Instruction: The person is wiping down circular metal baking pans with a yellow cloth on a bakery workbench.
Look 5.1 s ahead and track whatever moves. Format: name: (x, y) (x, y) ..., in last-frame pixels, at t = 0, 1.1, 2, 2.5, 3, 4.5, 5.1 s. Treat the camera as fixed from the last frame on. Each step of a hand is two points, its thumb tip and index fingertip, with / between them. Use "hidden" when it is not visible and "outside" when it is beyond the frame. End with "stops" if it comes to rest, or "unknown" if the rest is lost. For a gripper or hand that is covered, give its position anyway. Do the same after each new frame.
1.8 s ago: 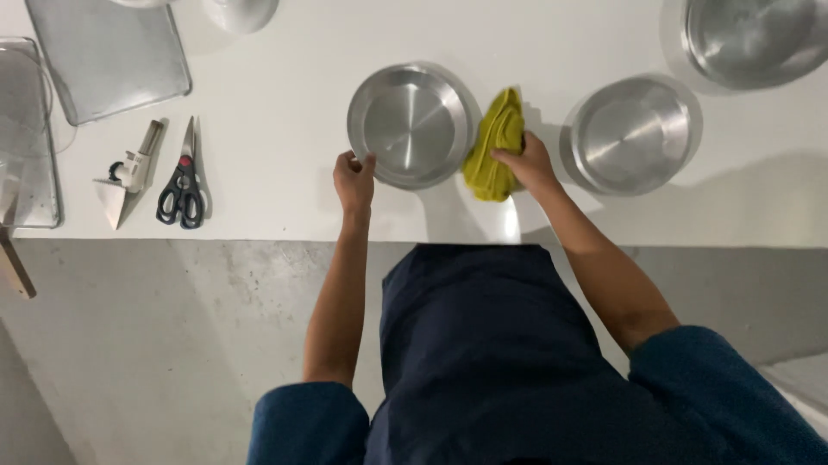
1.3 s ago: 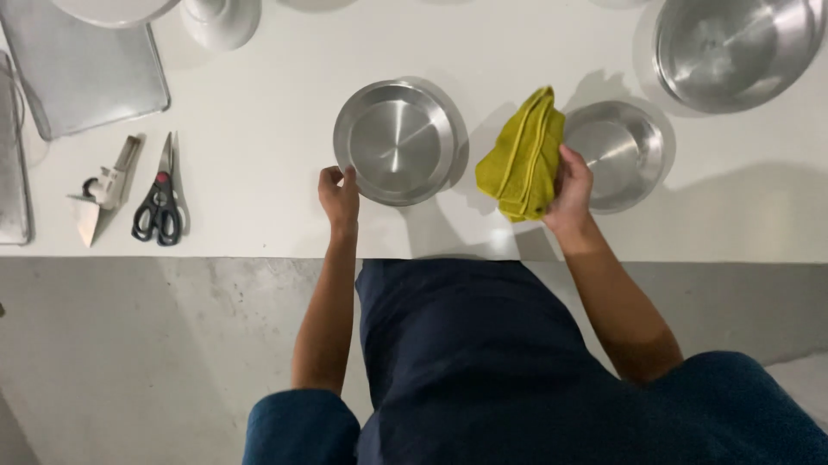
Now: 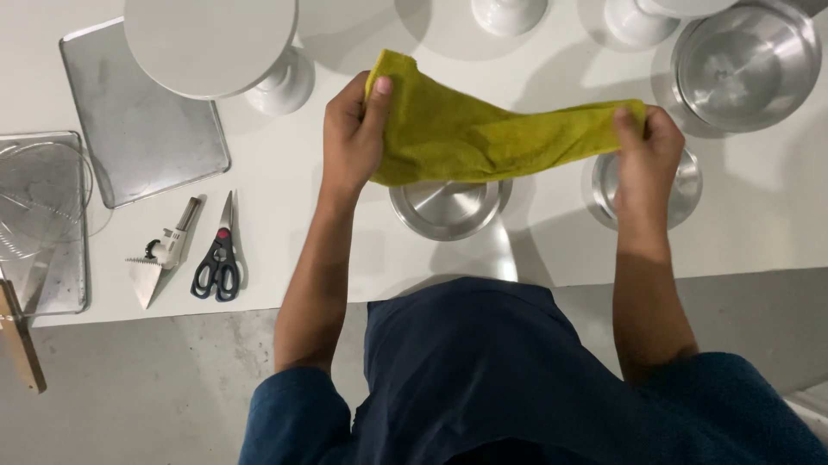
round metal baking pan: (446, 196) (446, 196) (446, 196) (446, 196) hidden (476, 159) (469, 166)
yellow cloth: (485, 134) (439, 107) (457, 145) (461, 149) (519, 185) (487, 144) (506, 171)
left hand: (385, 78)/(394, 105) (374, 94)/(413, 98) (428, 123)/(399, 96) (425, 149)/(421, 101) (471, 136)/(460, 126) (434, 158)/(431, 136) (422, 164)/(420, 142)
right hand: (622, 121)/(618, 128) (537, 149)/(500, 130) (516, 135)/(511, 130) (498, 159)/(499, 135) (545, 170)/(536, 161) (445, 170)/(461, 127) (489, 173)/(499, 145)

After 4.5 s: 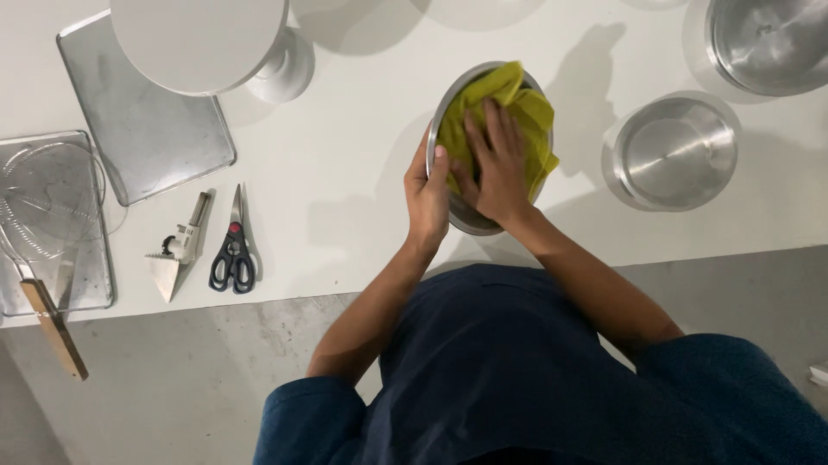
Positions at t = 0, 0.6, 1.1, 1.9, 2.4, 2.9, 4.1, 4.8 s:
round metal baking pan: (486, 147) (478, 155) (473, 148) (464, 107) (486, 167) (474, 161) (457, 106) (443, 90)
yellow cloth: (498, 129) (519, 157) (494, 117) (447, 176) (489, 160) (494, 138) (491, 134) (502, 128)
left hand: (442, 148)/(438, 124) (429, 157)/(426, 132) (428, 151)/(422, 122) (416, 129)/(412, 99) (449, 157)/(445, 131) (441, 144)/(433, 117) (397, 108)/(395, 78) (379, 90)/(376, 55)
right hand: (455, 160)/(470, 113) (502, 159)/(512, 128) (466, 137)/(470, 101) (432, 170)/(435, 149) (500, 113)/(513, 101) (491, 114)/(491, 92) (482, 163)/(467, 152) (490, 148)/(495, 143)

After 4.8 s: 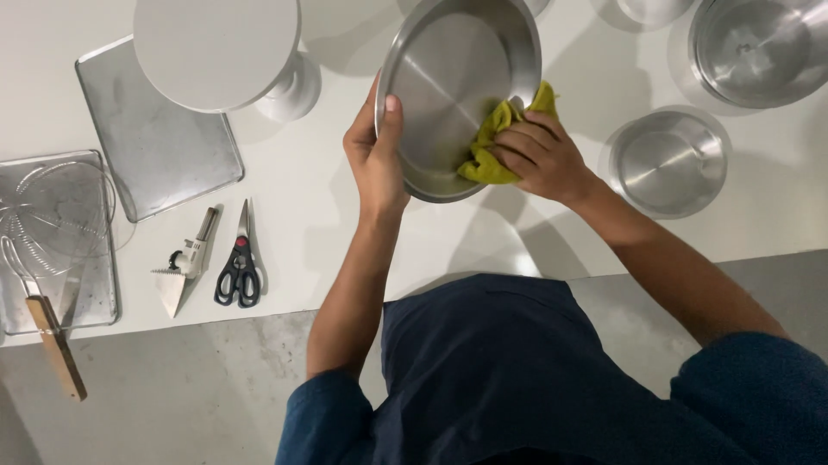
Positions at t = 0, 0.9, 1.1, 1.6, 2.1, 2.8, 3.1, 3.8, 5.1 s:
round metal baking pan: (457, 93) (476, 94) (467, 111) (450, 99) (467, 116) (479, 108) (471, 111) (463, 130) (464, 131)
yellow cloth: (505, 139) (500, 161) (538, 138) (490, 160) (497, 173) (481, 185) (535, 129) (519, 168) (513, 168)
left hand: (392, 101)/(388, 71) (409, 140)/(396, 109) (398, 112)/(410, 109) (388, 142)/(397, 128) (410, 165)/(422, 149) (416, 149)/(427, 146) (412, 130)/(423, 141) (391, 131)/(420, 129) (410, 129)/(406, 108)
right hand: (493, 158)/(499, 153) (476, 181)/(478, 177) (507, 168)/(496, 170) (472, 184)/(468, 177) (476, 196)/(475, 191) (467, 201)/(465, 190) (521, 146)/(512, 149) (493, 196)/(490, 194) (495, 198)/(484, 193)

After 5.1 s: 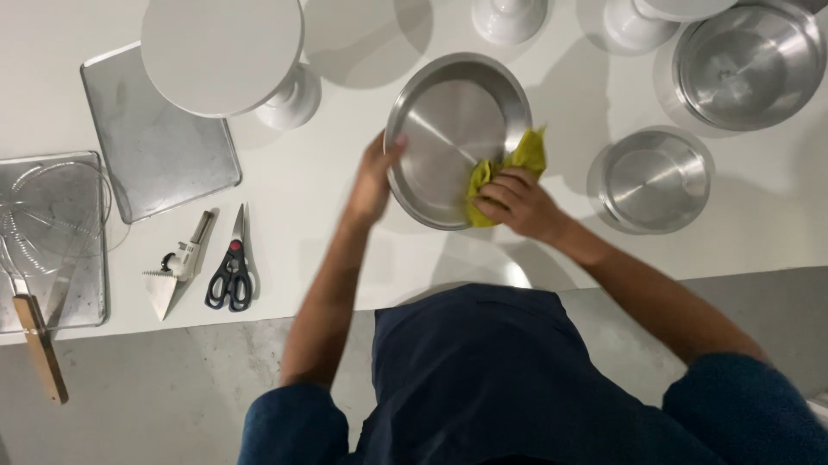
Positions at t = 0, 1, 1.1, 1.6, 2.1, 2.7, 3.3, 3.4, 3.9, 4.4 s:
round metal baking pan: (458, 141) (462, 131) (457, 133) (465, 135) (468, 160) (480, 159) (474, 148) (481, 158) (468, 147) (501, 144)
yellow cloth: (505, 178) (512, 163) (507, 163) (464, 191) (498, 191) (475, 153) (462, 193) (467, 177) (455, 191) (567, 212)
left hand: (405, 137)/(402, 117) (425, 151)/(422, 136) (414, 153)/(415, 139) (408, 163)/(416, 140) (427, 173)/(411, 143) (445, 171)/(424, 138) (439, 154)/(428, 124) (445, 155)/(431, 123) (417, 123)/(423, 113) (398, 126)/(432, 127)
right hand: (487, 206)/(476, 201) (501, 193)/(482, 180) (494, 195)/(479, 181) (448, 195)/(419, 162) (501, 166)/(504, 139) (474, 126)/(464, 106) (463, 196)/(455, 186) (472, 150)/(462, 131) (446, 223)/(451, 179) (598, 159)/(568, 130)

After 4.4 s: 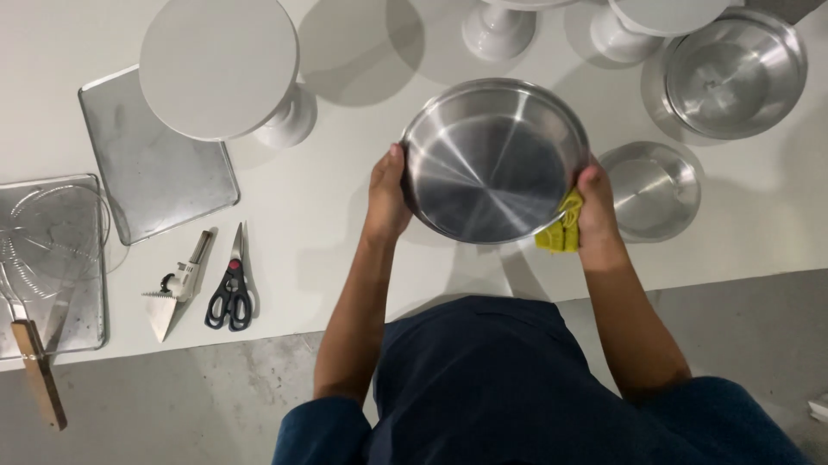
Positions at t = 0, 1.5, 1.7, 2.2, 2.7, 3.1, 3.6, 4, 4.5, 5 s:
round metal baking pan: (494, 160) (477, 188) (483, 179) (483, 186) (487, 190) (501, 175) (492, 189) (508, 194) (500, 197) (510, 188)
yellow cloth: (561, 225) (506, 170) (503, 174) (513, 173) (515, 180) (515, 181) (508, 186) (536, 180) (516, 174) (532, 181)
left hand: (394, 145)/(427, 145) (456, 181)/(458, 200) (462, 184)/(462, 202) (456, 191)/(460, 207) (476, 179)/(476, 189) (478, 192)/(477, 202) (484, 202)/(476, 210) (480, 241)/(477, 247) (493, 190)/(491, 208) (497, 214)/(492, 226)
right hand: (590, 173)/(560, 145) (499, 138)/(511, 130) (521, 105)/(518, 112) (523, 122)/(528, 124) (515, 145)/(505, 148) (537, 116)/(514, 112) (519, 161)/(507, 122) (554, 118)/(532, 141) (504, 180)/(492, 173) (557, 146)/(529, 130)

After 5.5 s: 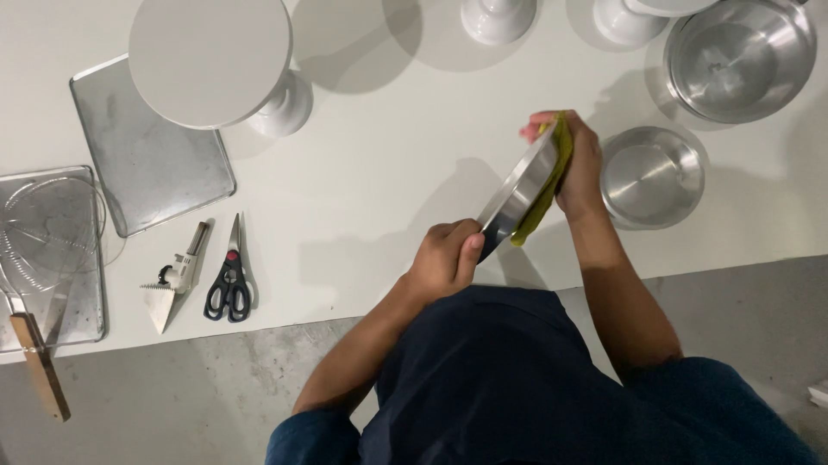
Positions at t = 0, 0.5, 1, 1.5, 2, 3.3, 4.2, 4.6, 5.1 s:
round metal baking pan: (519, 189) (507, 178) (513, 185) (531, 179) (512, 166) (514, 185) (471, 177) (469, 179) (483, 172)
yellow cloth: (549, 178) (522, 166) (542, 179) (558, 173) (527, 174) (534, 179) (514, 184) (493, 203) (530, 152)
left hand: (482, 231)/(477, 245) (502, 170)/(492, 201) (484, 225)/(483, 235) (505, 187)/(516, 176) (512, 186)/(502, 201) (487, 220)/(489, 219) (401, 184)/(431, 205) (390, 180)/(420, 198) (492, 214)/(472, 212)
right hand: (576, 112)/(535, 119) (536, 138)/(517, 137) (568, 111)/(534, 120) (592, 114)/(563, 132) (538, 158)/(512, 142) (556, 111)/(533, 130) (505, 155)/(515, 109) (446, 223)/(439, 175) (556, 127)/(510, 123)

